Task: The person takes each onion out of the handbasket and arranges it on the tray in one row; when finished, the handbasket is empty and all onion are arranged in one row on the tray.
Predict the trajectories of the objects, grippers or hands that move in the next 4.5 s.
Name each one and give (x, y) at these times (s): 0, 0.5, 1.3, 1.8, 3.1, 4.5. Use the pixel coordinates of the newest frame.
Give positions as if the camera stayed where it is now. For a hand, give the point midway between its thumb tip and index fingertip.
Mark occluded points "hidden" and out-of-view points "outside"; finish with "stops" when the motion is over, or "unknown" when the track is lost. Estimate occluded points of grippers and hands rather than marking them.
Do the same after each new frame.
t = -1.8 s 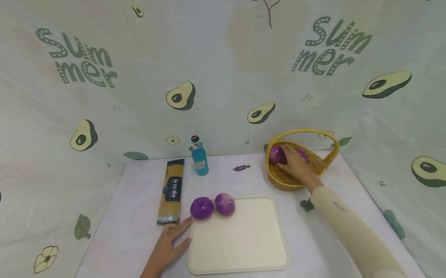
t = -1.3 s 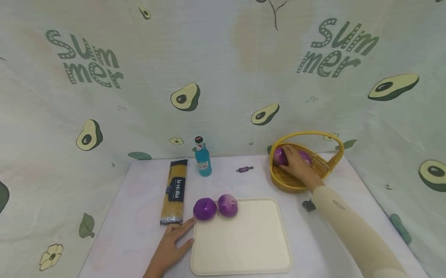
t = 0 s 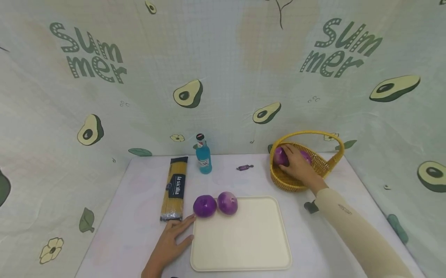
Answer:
purple onion: (281, 156) (282, 157) (285, 158) (286, 159) (288, 162) (288, 165)
right hand: (284, 157) (286, 158) (289, 159) (290, 159) (292, 163) (292, 166)

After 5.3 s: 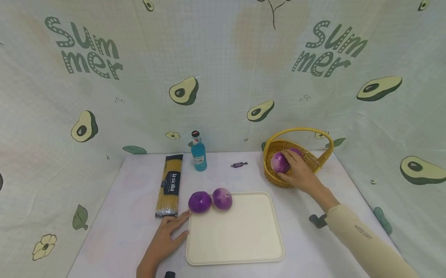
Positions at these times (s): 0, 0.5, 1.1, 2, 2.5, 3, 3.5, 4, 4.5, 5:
purple onion: (280, 163) (280, 164) (279, 165) (278, 166) (277, 167) (275, 169) (275, 170) (274, 171) (272, 173) (272, 174)

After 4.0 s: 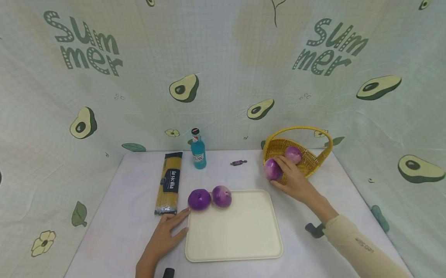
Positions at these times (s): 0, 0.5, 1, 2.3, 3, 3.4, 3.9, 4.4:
purple onion: (273, 169) (272, 171) (271, 172) (267, 177) (265, 179) (264, 181) (262, 182) (259, 184)
right hand: (275, 173) (274, 174) (274, 175) (270, 179) (268, 182) (266, 184) (265, 185) (262, 187)

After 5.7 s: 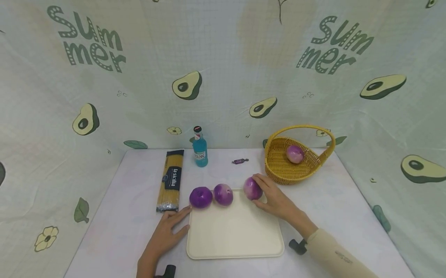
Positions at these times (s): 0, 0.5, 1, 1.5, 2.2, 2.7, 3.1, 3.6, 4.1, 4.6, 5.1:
purple onion: (253, 188) (250, 191) (246, 194) (244, 196) stops
right hand: (255, 191) (252, 194) (248, 197) (246, 199) (243, 199) (251, 193) (263, 182) (277, 170) (285, 163) (291, 157) (293, 155)

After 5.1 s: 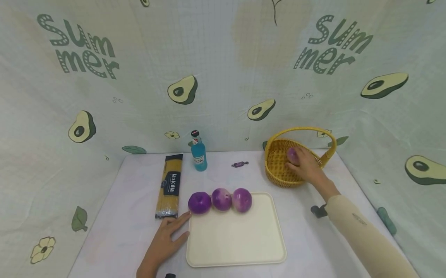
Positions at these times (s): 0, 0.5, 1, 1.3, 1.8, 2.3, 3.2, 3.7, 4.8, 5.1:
purple onion: (295, 156) (295, 155) (295, 155) (295, 155) (295, 155) (294, 155) (293, 157) (293, 158) (295, 162) (294, 166)
right hand: (293, 157) (296, 155) (299, 155) (300, 155) (300, 154) (298, 154) (297, 157) (297, 157) (298, 163) (297, 166)

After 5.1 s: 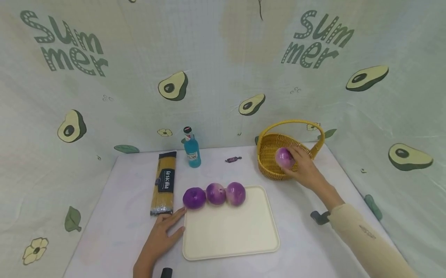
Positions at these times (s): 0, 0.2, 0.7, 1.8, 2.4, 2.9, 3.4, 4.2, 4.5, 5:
purple onion: (284, 158) (284, 160) (282, 162) (276, 168) (272, 171) (270, 174) (269, 177) (265, 181) (264, 182) (262, 184)
right hand: (287, 159) (287, 162) (285, 164) (279, 171) (275, 174) (273, 177) (272, 180) (269, 184) (268, 186) (265, 187)

